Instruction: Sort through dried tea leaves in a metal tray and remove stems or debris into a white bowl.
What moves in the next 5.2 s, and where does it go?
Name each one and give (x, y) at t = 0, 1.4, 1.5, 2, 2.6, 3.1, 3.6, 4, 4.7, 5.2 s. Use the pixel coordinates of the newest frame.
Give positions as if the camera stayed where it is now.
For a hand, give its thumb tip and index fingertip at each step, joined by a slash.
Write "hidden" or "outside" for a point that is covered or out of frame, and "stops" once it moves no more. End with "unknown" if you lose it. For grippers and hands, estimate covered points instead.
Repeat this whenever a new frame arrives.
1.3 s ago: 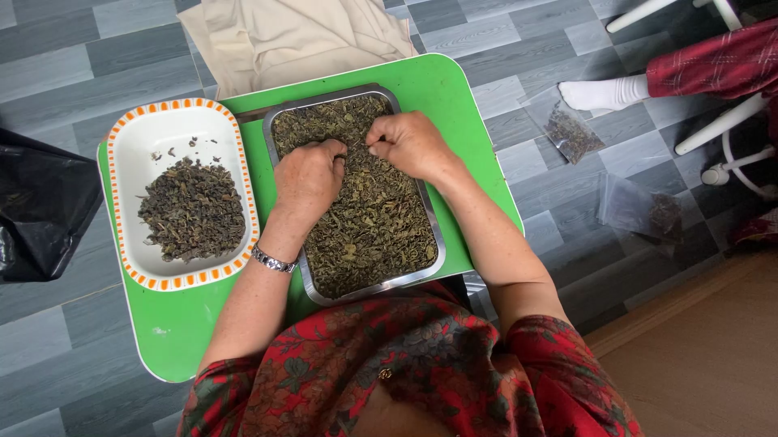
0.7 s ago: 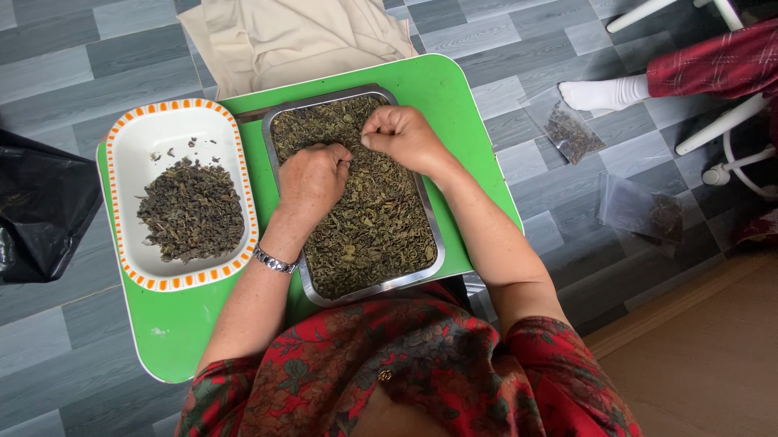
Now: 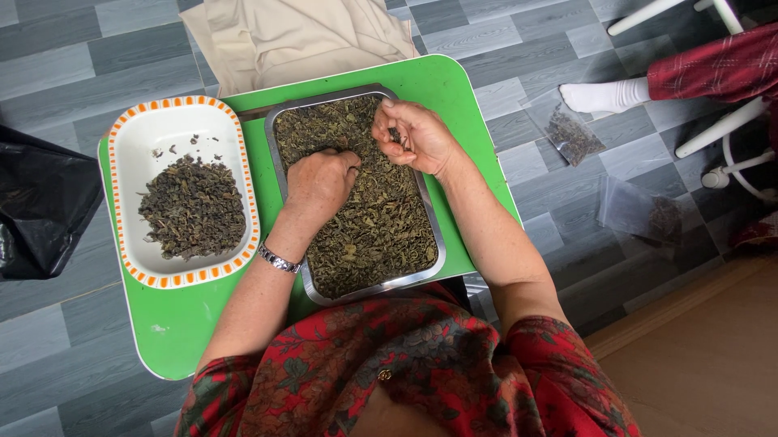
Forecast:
pinch of dried tea bits: hidden (327, 157) (321, 156) (305, 156) (305, 159) (308, 159) (306, 158) (307, 160) hidden hidden
left hand: (354, 172)/(357, 170) (323, 150)/(337, 150) (318, 148)/(331, 148) (294, 131)/(312, 147) (298, 131)/(316, 148) (303, 133)/(318, 150) (303, 132)/(318, 150) (304, 133)/(320, 151) (338, 155)/(338, 156) (322, 152)/(323, 151)
right hand: (384, 102)/(380, 125) (373, 144)/(375, 153) (378, 142)/(378, 151) (366, 156)/(369, 163) (371, 152)/(368, 155) (365, 167)/(371, 171) (369, 163)/(364, 166) (363, 172)/(356, 172) (363, 147)/(361, 150) (373, 128)/(373, 134)

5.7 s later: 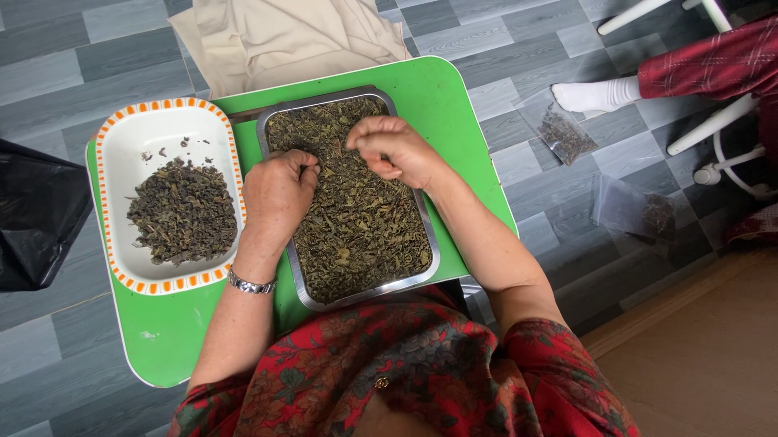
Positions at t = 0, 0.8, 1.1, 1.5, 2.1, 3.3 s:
left hand: (313, 168)/(314, 162) (313, 173)/(316, 167) (325, 182)/(330, 177) (320, 179)/(323, 172) (318, 146)/(331, 156) (90, 197)/(59, 182)
right hand: (358, 141)/(352, 145) (355, 165)/(350, 168) (346, 180)/(337, 187) (348, 186)/(338, 186) (357, 137)/(354, 142) (294, 85)/(258, 131)

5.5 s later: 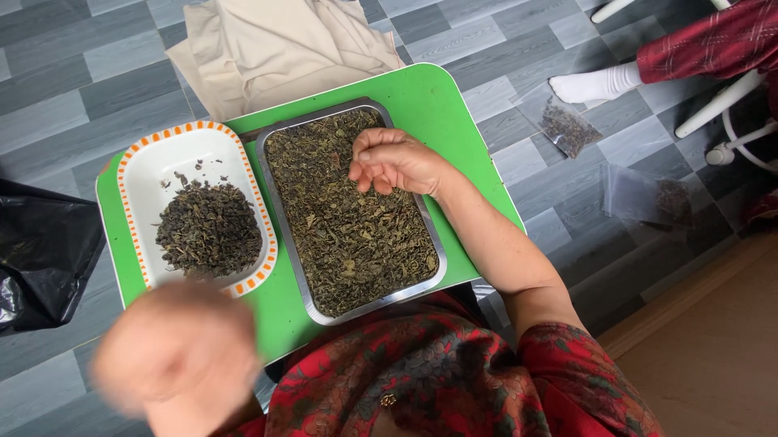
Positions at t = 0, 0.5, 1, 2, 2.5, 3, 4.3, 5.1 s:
left hand: (188, 378)/(191, 355) (354, 208)/(359, 199) (350, 193)/(350, 191) (315, 189)/(328, 180) (316, 189)/(329, 179) (313, 187)/(326, 178) (314, 180)/(329, 177) (312, 177)/(327, 176)
right hand: (358, 162)/(360, 160) (374, 163)/(363, 166) (375, 184)/(363, 184) (373, 201)/(365, 197) (370, 188)/(361, 191) (363, 208)/(356, 206) (371, 218)/(367, 215) (361, 181)/(364, 186)

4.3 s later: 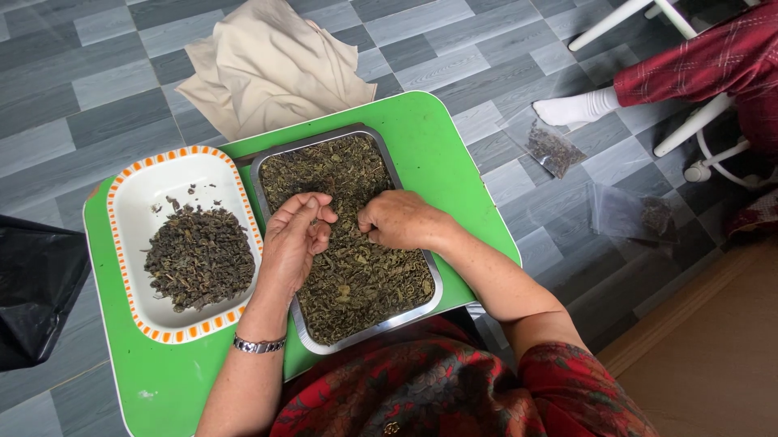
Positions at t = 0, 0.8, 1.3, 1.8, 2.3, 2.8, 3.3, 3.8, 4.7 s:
left hand: (312, 202)/(327, 199) (310, 199)/(324, 198) (310, 200)/(324, 199) (310, 200)/(323, 199) (311, 200)/(324, 199) (312, 200)/(326, 199) (312, 200)/(326, 198) (328, 206)/(332, 202) (322, 204)/(320, 199)
right hand: (369, 238)/(364, 236) (359, 202)/(361, 207) (356, 193)/(357, 196) (371, 215)/(360, 212) (369, 212)/(361, 212) (373, 228)/(372, 228) (359, 200)/(354, 207) (374, 176)/(361, 172) (370, 187)/(367, 198)

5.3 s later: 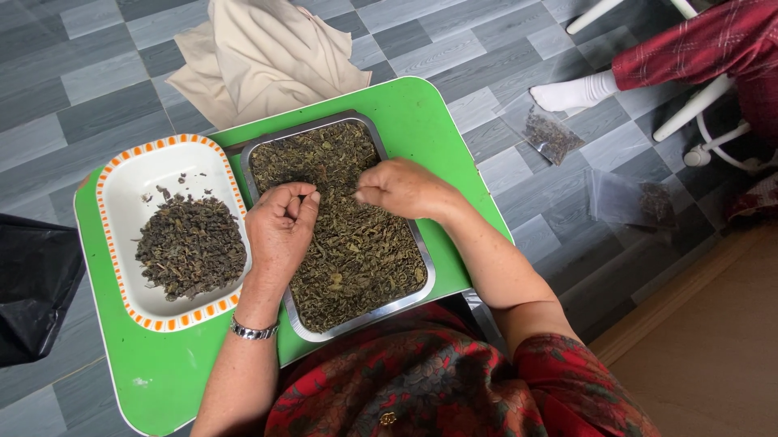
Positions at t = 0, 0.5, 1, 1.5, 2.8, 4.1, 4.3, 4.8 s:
left hand: (313, 196)/(312, 191) (310, 195)/(309, 188) (293, 185)/(291, 175) (299, 188)/(296, 178) (281, 192)/(285, 190) (308, 212)/(307, 203) (311, 214)/(312, 206) (311, 220)/(315, 213)
right hand: (361, 191)/(360, 204) (354, 196)/(352, 208) (373, 218)/(370, 220) (377, 224)/(371, 221) (307, 205)/(297, 211) (328, 210)/(331, 217) (332, 232)/(325, 232) (337, 218)/(324, 219)

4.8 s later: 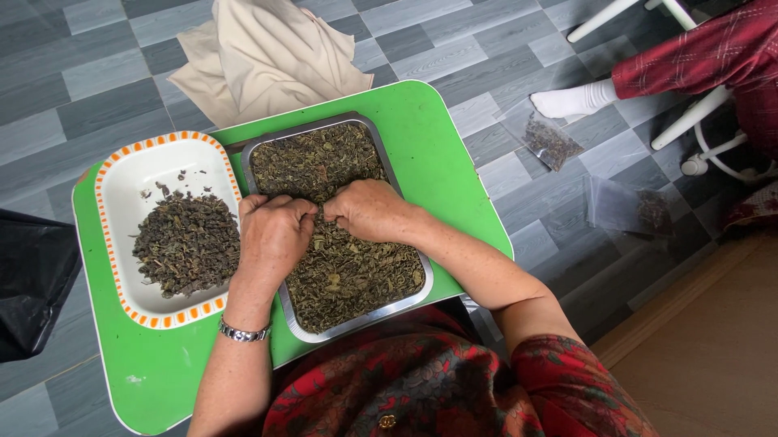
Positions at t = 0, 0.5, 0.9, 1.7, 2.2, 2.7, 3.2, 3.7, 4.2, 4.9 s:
left hand: (310, 220)/(314, 213) (298, 197)/(304, 189) (317, 209)/(323, 205) (309, 228)/(316, 226) (306, 223)/(312, 215) (306, 224)/(312, 215) (307, 224)/(312, 214) (316, 225)/(322, 220) (328, 233)/(330, 229) (326, 227)/(323, 225)
right hand: (337, 219)/(323, 219) (334, 215)/(322, 216) (339, 188)/(337, 195) (334, 219)/(321, 219) (333, 226)/(314, 227) (335, 216)/(330, 220) (337, 229)/(326, 236) (338, 215)/(329, 218) (345, 210)/(342, 210) (352, 184)/(347, 184)

